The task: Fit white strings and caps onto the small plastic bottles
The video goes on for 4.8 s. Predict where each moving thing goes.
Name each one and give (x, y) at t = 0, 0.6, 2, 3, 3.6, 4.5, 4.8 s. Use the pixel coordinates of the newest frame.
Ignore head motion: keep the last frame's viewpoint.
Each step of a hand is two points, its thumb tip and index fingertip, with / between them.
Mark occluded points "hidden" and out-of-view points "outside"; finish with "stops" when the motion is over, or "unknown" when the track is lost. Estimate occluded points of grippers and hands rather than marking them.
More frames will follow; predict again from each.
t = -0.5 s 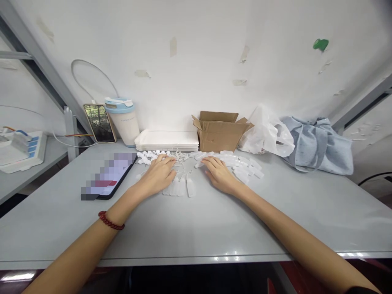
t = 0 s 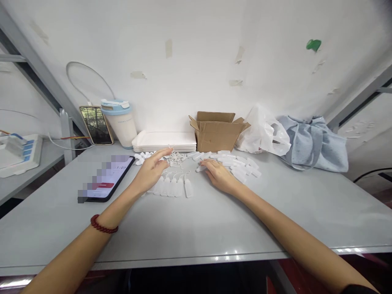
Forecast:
small translucent plastic bottle: (201, 168) (195, 173) (196, 176) (197, 184) stops
short white string: (169, 158) (186, 168) (190, 172) (189, 174) (189, 174) (191, 171) (193, 175)
left hand: (169, 162)/(175, 150) (182, 169)/(188, 158) (190, 174)/(191, 169) (191, 180)/(188, 170) (193, 180)/(190, 170) (191, 197)/(191, 176) (194, 197)/(194, 178)
right hand: (209, 171)/(200, 166) (203, 182)/(198, 169) (201, 185)/(197, 170) (199, 190)/(190, 175) (198, 190)/(192, 177) (196, 187)/(195, 184) (197, 187)/(197, 185)

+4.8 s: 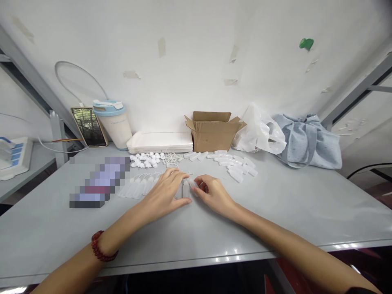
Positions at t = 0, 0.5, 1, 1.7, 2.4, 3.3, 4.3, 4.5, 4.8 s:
small translucent plastic bottle: hidden hidden hidden hidden hidden (232, 171) (216, 172) (214, 173) (212, 173)
short white string: hidden hidden hidden hidden hidden hidden (166, 163) (166, 158) (172, 154)
left hand: (190, 199)/(190, 178) (190, 198)/(190, 184) (190, 198)/(190, 187) (188, 200)/(188, 186) (180, 177)/(181, 174) (171, 170)/(171, 167) (168, 163)/(168, 164) (171, 161)/(170, 165) (176, 156)/(174, 161)
right hand: (193, 188)/(194, 186) (193, 187)/(190, 181) (191, 194)/(192, 185) (191, 202)/(190, 186) (192, 201)/(192, 182) (234, 178)/(233, 173) (216, 176)/(215, 174) (214, 177)/(213, 175) (211, 177)/(211, 174)

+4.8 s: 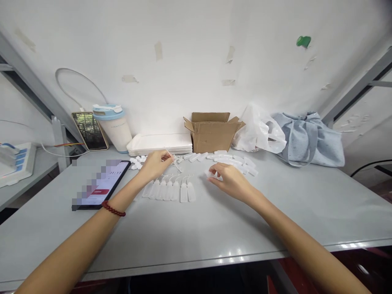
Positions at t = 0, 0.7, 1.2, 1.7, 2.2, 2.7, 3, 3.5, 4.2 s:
small translucent plastic bottle: (211, 174) (199, 178) (199, 179) (201, 188) (199, 189) (196, 190) (195, 187) (196, 193) (196, 193)
short white string: (171, 156) (190, 172) (189, 171) (197, 175) stops
left hand: (175, 158)/(174, 162) (194, 176)/(194, 179) (195, 178)/(194, 175) (190, 175)/(189, 166) (201, 196)/(202, 186) (196, 197)/(201, 187) (200, 193)/(198, 181) (173, 169)/(178, 170) (182, 168)/(184, 174)
right hand: (211, 177)/(210, 175) (200, 184)/(196, 177) (199, 184)/(195, 176) (198, 185)/(200, 182) (198, 184)/(198, 185) (202, 190)/(197, 187) (202, 190)/(198, 186) (210, 178)/(205, 175) (238, 167)/(233, 165)

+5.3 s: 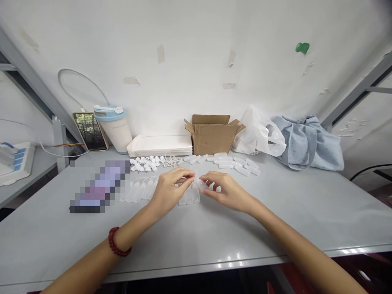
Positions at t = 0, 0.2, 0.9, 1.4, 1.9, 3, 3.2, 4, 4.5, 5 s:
small translucent plastic bottle: (202, 184) (203, 184) (202, 180) (203, 177) (202, 178) (202, 178) (202, 180) (203, 190) (202, 193) (202, 194)
short white string: (195, 176) (197, 176) (200, 173) (200, 169) (200, 165) (196, 164) (199, 167) (202, 178) stops
left hand: (193, 178)/(196, 176) (195, 179)/(199, 178) (198, 187)/(205, 177) (197, 190)/(205, 183) (194, 183)/(203, 173) (190, 180)/(196, 173) (200, 189)/(204, 172) (204, 199)/(207, 183) (204, 201)/(205, 189) (206, 202)/(205, 188)
right hand: (203, 191)/(197, 185) (202, 190)/(197, 185) (202, 186)/(199, 172) (203, 183)/(199, 168) (203, 184)/(197, 171) (204, 180)/(199, 172) (203, 178)/(200, 172) (208, 181)/(203, 188) (207, 186)/(202, 189) (208, 185)/(203, 190)

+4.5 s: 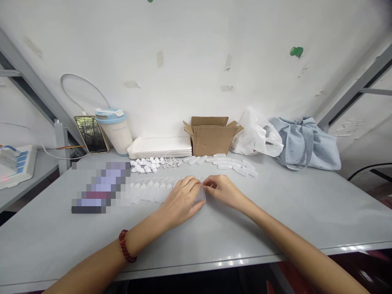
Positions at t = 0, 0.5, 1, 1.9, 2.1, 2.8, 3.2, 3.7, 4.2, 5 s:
small translucent plastic bottle: hidden hidden hidden (223, 169) (221, 170) (200, 180) (207, 170) (207, 172) stops
short white string: hidden hidden (161, 164) (164, 161) (162, 161) (194, 175) (193, 168) (195, 171) (198, 172) (197, 174)
left hand: (204, 201)/(204, 190) (206, 202)/(204, 189) (161, 163)/(164, 161) (162, 163)/(169, 155) (164, 162)/(167, 152) (188, 182)/(200, 174) (187, 179)/(198, 168) (191, 182)/(200, 170) (196, 187)/(204, 172) (193, 185)/(204, 179)
right hand: (207, 186)/(202, 189) (207, 185)/(203, 191) (211, 181)/(207, 187) (227, 172)/(221, 166) (224, 173)/(220, 168) (201, 184)/(198, 177) (211, 170)/(209, 160) (208, 175)/(211, 173) (206, 176)/(206, 173) (211, 168)/(211, 170)

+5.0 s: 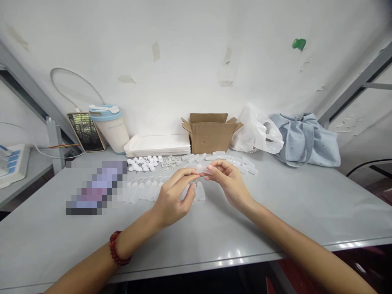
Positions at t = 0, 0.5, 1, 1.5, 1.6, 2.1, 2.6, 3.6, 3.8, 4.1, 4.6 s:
small translucent plastic bottle: (205, 171) (205, 178) (203, 178) (206, 180) (206, 180) (202, 182) (202, 180) (208, 188) (207, 188) (207, 190) (207, 193)
short white string: (196, 172) (197, 167) (200, 155) (204, 153) (204, 156) (200, 165) (201, 163) (205, 176) (203, 175) (204, 177) (204, 179)
left hand: (191, 184)/(202, 177) (194, 184)/(202, 177) (192, 182)/(201, 171) (197, 190)/(209, 176) (197, 189)/(209, 176) (201, 188)/(205, 172) (199, 186)/(204, 172) (200, 187)/(204, 179) (200, 187)/(203, 178) (205, 196)/(206, 181) (207, 205)/(205, 186)
right hand: (210, 166)/(210, 168) (206, 169)/(205, 174) (204, 174)/(200, 170) (205, 172)/(203, 169) (205, 171)/(204, 169) (203, 174)/(201, 174) (204, 175)/(200, 174) (209, 188)/(211, 187) (208, 189)/(210, 189) (208, 191)/(212, 192) (207, 190)/(208, 182)

